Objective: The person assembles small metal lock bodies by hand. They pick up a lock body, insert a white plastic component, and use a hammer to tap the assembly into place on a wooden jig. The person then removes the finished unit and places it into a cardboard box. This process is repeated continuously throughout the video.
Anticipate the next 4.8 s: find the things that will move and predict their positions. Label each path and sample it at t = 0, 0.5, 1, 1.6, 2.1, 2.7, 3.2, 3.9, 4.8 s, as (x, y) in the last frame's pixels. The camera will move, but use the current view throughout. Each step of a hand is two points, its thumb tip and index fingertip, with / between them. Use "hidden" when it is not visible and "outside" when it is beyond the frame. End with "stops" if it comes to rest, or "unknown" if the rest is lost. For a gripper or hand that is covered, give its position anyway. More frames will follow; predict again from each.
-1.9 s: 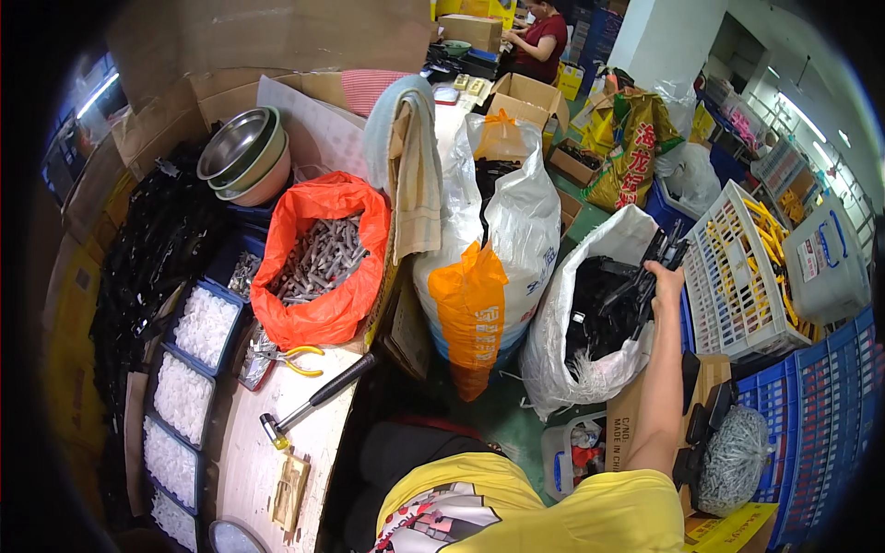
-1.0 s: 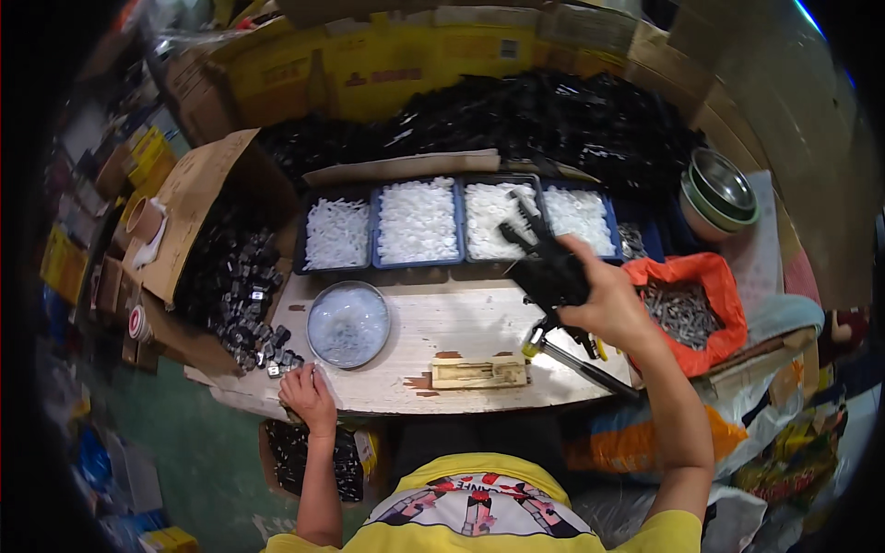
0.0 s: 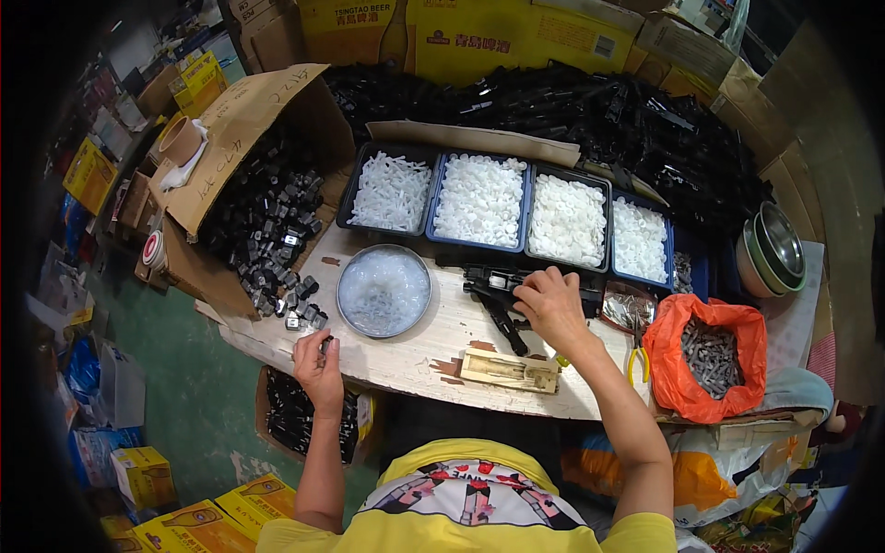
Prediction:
black lock body housing: hidden (507, 273) (498, 369) (501, 368) (502, 367) (510, 371) stops
small metal latch block: (326, 341) (425, 369) (444, 365) (485, 365) stops
small white plastic piece: hidden hidden hidden hidden hidden hidden (488, 201) (507, 327) (499, 347)
thin metal pin: hidden hidden hidden hidden hidden hidden hidden (558, 341) (533, 349)
left hand: (335, 344)/(326, 329) (419, 355)/(416, 350) (432, 360)/(434, 353) (484, 361)/(478, 355) (476, 359)/(468, 354) (483, 217)/(472, 209) (490, 211)/(483, 204) (506, 320)/(507, 321) (501, 344)/(507, 342)
right hand: (521, 303)/(519, 294) (530, 284)/(529, 273) (530, 378)/(512, 369) (520, 383)/(505, 370) (521, 380)/(505, 368) (635, 342)/(647, 334) (635, 317)/(632, 314) (563, 339)/(564, 337) (512, 367)/(504, 355)

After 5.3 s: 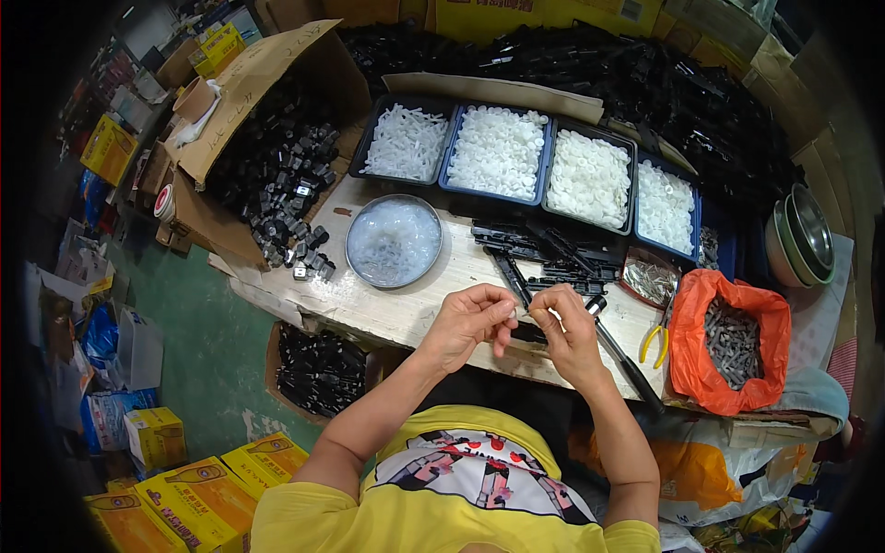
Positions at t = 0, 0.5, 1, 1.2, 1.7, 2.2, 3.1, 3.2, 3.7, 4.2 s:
small off-white plastic piece: hidden hidden hidden hidden hidden hidden hidden (572, 181) (556, 250) (526, 319)
left hand: (504, 309)/(514, 307) (504, 327)/(515, 310) (505, 325)/(512, 303) (500, 322)/(508, 303) (501, 322)/(507, 303) (495, 324)/(503, 308) (564, 193)/(565, 192) (563, 184)/(565, 185) (554, 248)/(556, 243) (520, 324)/(530, 312)
right hand: (532, 311)/(536, 309) (519, 314)/(525, 316) (518, 319)/(519, 316) (518, 317)/(516, 307) (519, 316)/(523, 312) (515, 330)/(510, 322) (655, 284)/(651, 279) (655, 282)/(653, 277) (659, 277)/(666, 281) (657, 281)/(661, 281)

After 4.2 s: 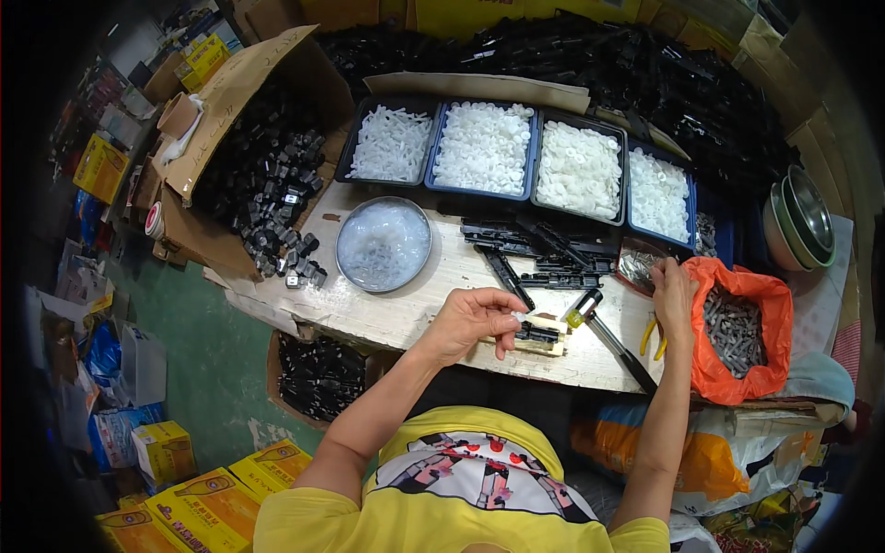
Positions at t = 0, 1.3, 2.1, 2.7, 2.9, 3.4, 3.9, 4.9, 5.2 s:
small white plastic gear: hidden hidden hidden hidden hidden (650, 190) (565, 314) (510, 319) (513, 320)
thin metal pin: hidden hidden hidden hidden hidden (646, 271) (578, 309) hidden hidden
left hand: (515, 322)/(524, 310) (510, 325)/(515, 317) (503, 339)/(506, 321) (641, 203)/(641, 199) (635, 206)/(637, 206) (652, 199)/(648, 203) (558, 310)/(569, 307) (505, 328)/(508, 314) (504, 337)/(504, 331)
right hand: (655, 271)/(659, 271) (526, 330)/(528, 324) (536, 330)/(533, 321) (635, 274)/(635, 267) (634, 280)/(632, 271) (649, 273)/(652, 269) (592, 307)/(588, 298) (534, 336)/(534, 328) (525, 336)/(526, 332)

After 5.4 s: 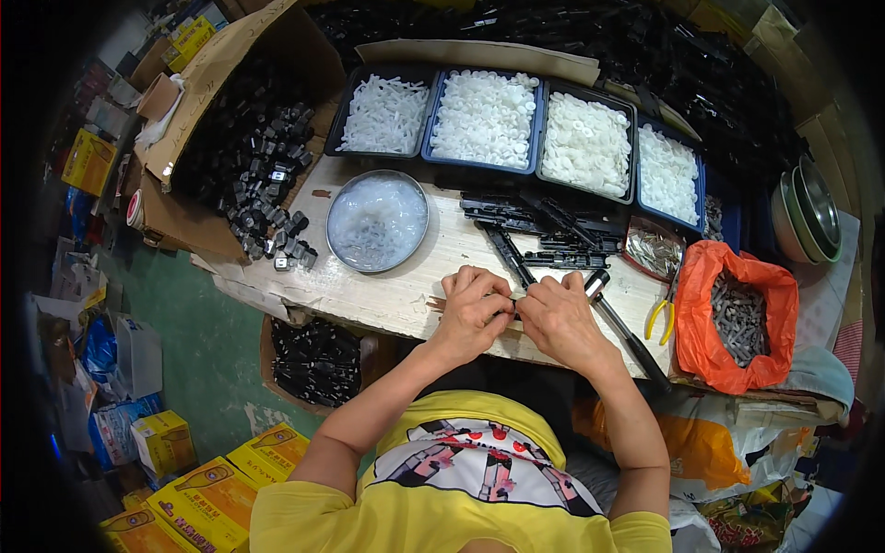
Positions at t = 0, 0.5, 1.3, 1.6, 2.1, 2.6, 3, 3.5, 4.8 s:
translucent white plastic stick: hidden hidden (408, 101) (400, 91) (369, 156) (360, 224) (346, 215) (469, 273) (496, 306)
small grey insert: hidden hidden hidden hidden hidden hidden (740, 309) (534, 301) (561, 316)
left hand: (505, 319)/(507, 311) (512, 318)/(517, 307) (409, 118)/(405, 107) (404, 101)/(400, 98) (356, 153)/(355, 149) (361, 224)/(358, 217) (351, 221)/(348, 207) (469, 277)/(471, 271) (506, 315)/(508, 296)
right hand: (527, 318)/(526, 315) (638, 294)/(641, 289) (711, 330)/(715, 320) (723, 321)/(722, 320) (737, 318)/(734, 318) (731, 312)/(728, 310) (731, 313)/(729, 304) (532, 308)/(536, 291) (560, 324)/(566, 310)

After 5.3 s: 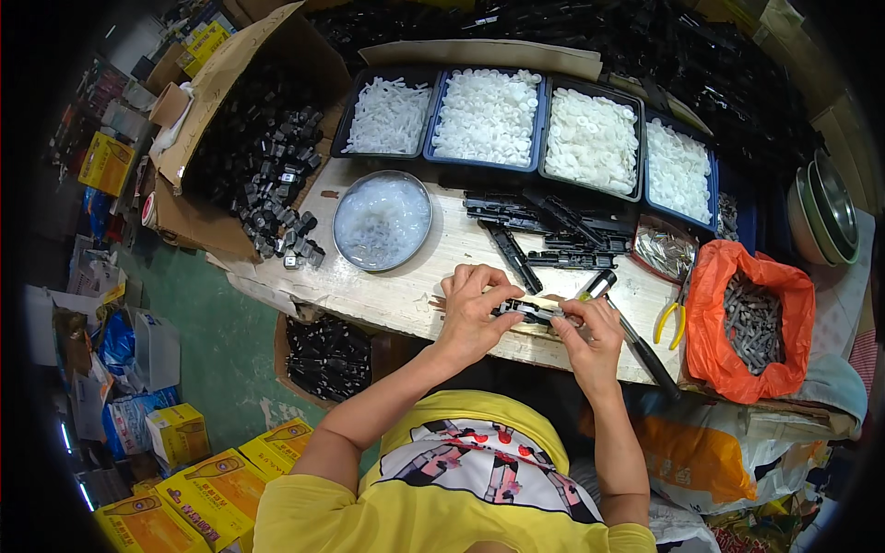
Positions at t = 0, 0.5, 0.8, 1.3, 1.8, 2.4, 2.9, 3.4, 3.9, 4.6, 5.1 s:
black plastic housing cover: hidden hidden hidden hidden hidden outside (622, 87) (675, 91) (524, 286) (503, 306) (527, 312)
long black plastic cover: hidden hidden hidden hidden hidden hidden (597, 111) (584, 136) stops
left hand: (517, 320)/(519, 298) (517, 320)/(519, 312) (517, 320)/(519, 317) (511, 321)/(519, 315) (514, 331)/(523, 320) (514, 324)/(520, 319) (514, 305)/(517, 290) (505, 294)/(506, 282) (494, 295)/(501, 275) (482, 316)/(486, 292) (495, 322)/(511, 293)
right hand: (555, 322)/(563, 310) (557, 325)/(561, 312) (574, 329)/(563, 318) (569, 333)/(557, 326) (563, 41)/(546, 26) (600, 10)/outside (602, 89)/(604, 77) (662, 81)/(662, 86) (562, 290)/(588, 251) (518, 321)/(519, 295) (581, 311)/(587, 288)

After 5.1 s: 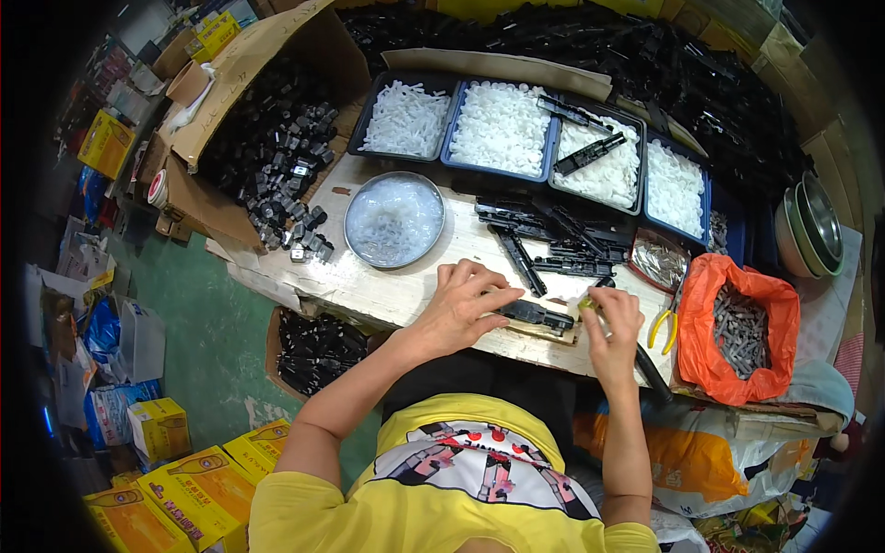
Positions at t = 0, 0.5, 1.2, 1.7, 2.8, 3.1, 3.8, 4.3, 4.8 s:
black lock body housing: (532, 318) (532, 318) (532, 318) (532, 318) (532, 318) (532, 318) (490, 308) (488, 328) (456, 372)
black plastic housing cover: (532, 314) (533, 313) (530, 309) (527, 311) (527, 311) (527, 311) (488, 305) (488, 325) (455, 371)
yellow-faced hammer with black grip: (637, 351) (627, 343) (600, 356) (593, 347) (557, 349) (626, 338) (637, 353) stops
yellow-handled pliers: (666, 319) (666, 319) (666, 319) (666, 319) (666, 319) (666, 319) (672, 317) (546, 347) (528, 362)
left hand: (500, 323)/(518, 295) (491, 318)/(524, 311) (491, 320)/(525, 311) (488, 309)/(522, 275) (447, 321)/(447, 261) (488, 326)/(497, 280) (496, 277)/(503, 260) (511, 326)/(511, 307) (486, 340)/(499, 349)
right hand: (582, 315)/(588, 294) (609, 328)/(615, 311) (574, 346)/(583, 334) (568, 331)/(575, 312) (515, 323)/(517, 303) (618, 323)/(623, 305) (655, 322)/(663, 326) (534, 359)/(547, 350) (529, 378)/(538, 365)

